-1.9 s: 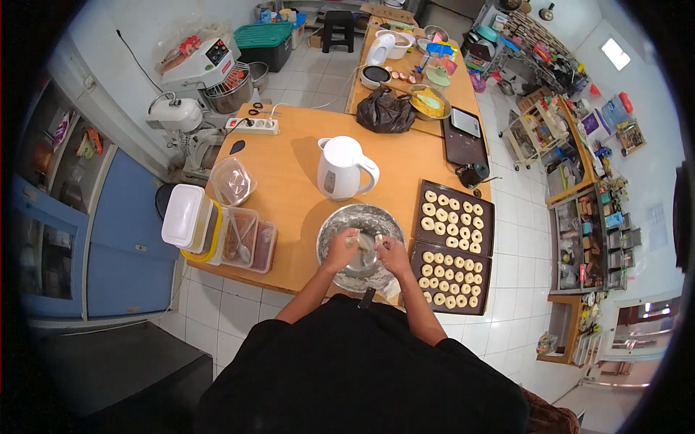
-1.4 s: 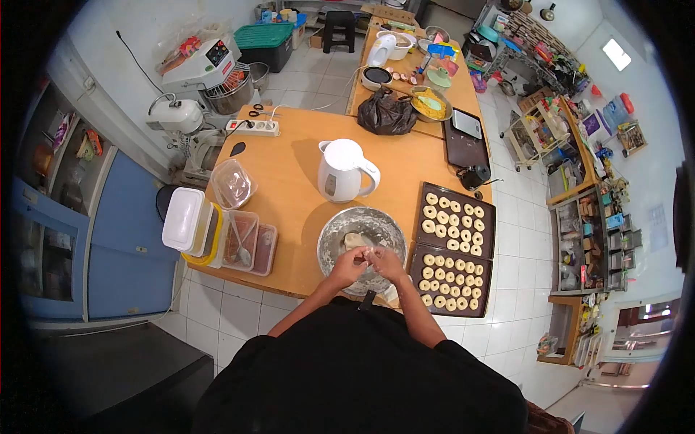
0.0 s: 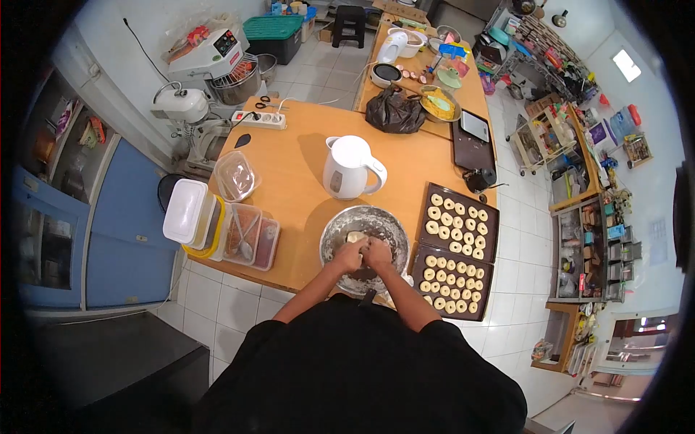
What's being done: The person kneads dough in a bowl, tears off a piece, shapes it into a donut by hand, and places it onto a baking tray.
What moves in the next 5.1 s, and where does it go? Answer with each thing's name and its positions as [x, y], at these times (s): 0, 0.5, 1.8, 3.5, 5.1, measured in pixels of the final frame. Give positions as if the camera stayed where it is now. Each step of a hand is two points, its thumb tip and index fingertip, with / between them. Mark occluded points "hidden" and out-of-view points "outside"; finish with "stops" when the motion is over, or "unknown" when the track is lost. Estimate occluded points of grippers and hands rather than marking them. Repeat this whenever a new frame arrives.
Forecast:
left hand: [362, 250]/[367, 235] [356, 260]/[364, 235] [354, 217]/[373, 228] [344, 216]/[370, 204] [346, 230]/[363, 213]
right hand: [365, 243]/[369, 242] [367, 246]/[372, 247] [362, 244]/[361, 239] [352, 228]/[379, 204] [363, 244]/[371, 214]

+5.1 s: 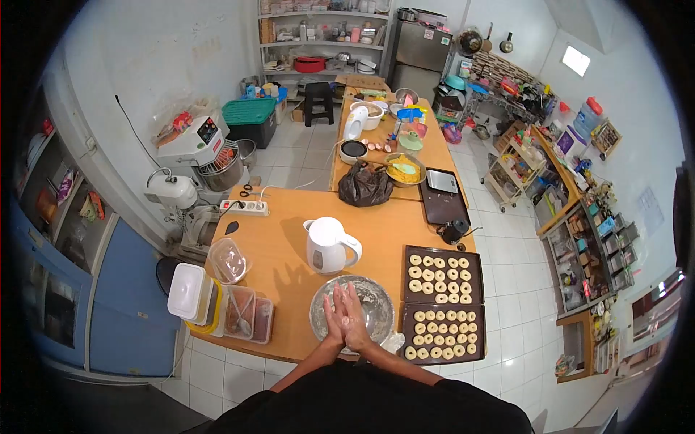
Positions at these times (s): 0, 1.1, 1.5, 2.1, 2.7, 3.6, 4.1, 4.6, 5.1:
right hand: [342, 309]/[347, 284] [350, 308]/[348, 287] [352, 303]/[356, 286] [346, 303]/[347, 287] [357, 299]/[353, 291] stops

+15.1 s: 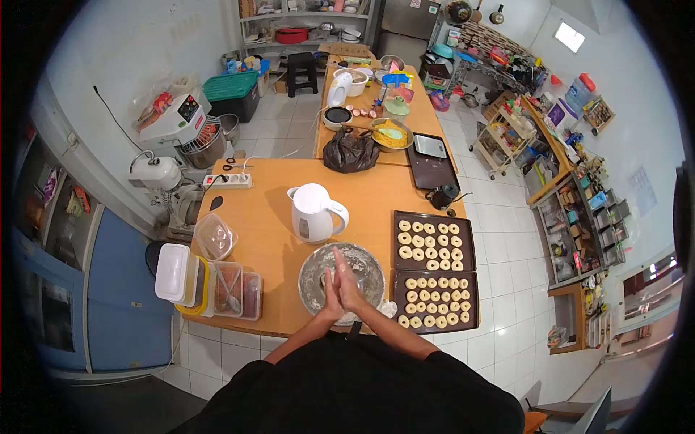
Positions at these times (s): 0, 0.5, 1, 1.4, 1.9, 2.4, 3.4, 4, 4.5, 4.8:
left hand: [322, 267]/[343, 258] [317, 260]/[333, 253] [316, 258]/[330, 249] [319, 262]/[334, 252] [317, 257]/[335, 251] [315, 259]/[333, 252] [316, 253]/[327, 244] [319, 261]/[333, 250] [319, 260]/[329, 247] [332, 262]/[335, 242]
right hand: [340, 263]/[334, 249] [338, 268]/[334, 251] [336, 267]/[331, 251] [337, 264]/[334, 247] [335, 268]/[332, 253] [333, 270]/[330, 254] [330, 268]/[335, 247] [341, 256]/[344, 239] [341, 264]/[336, 244] [355, 252]/[347, 234]

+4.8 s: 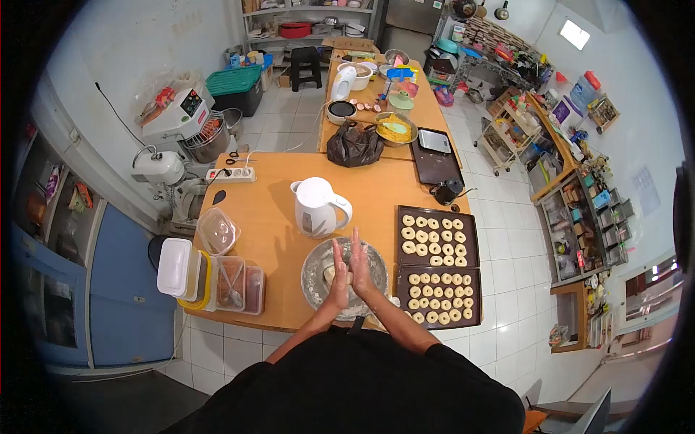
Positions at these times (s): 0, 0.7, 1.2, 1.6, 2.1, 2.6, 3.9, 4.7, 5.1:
small round piece of dough: [350, 278] [349, 275] [348, 273] [347, 271] [334, 271] [328, 269] [328, 271] [333, 274] [333, 279]
left hand: [335, 256]/[338, 236] [323, 242]/[344, 229] [317, 240]/[349, 224] [310, 239]/[352, 228] [302, 234]/[323, 258] [292, 236]/[331, 230] [291, 237]/[334, 220] [295, 243]/[338, 224] [298, 242]/[341, 229]
right hand: [359, 247]/[350, 228] [354, 254]/[353, 230] [327, 260]/[329, 230] [346, 252]/[346, 218] [368, 260]/[365, 235] [356, 277]/[357, 252] [334, 293]/[333, 264] [342, 295]/[339, 274] [339, 292]/[339, 270]

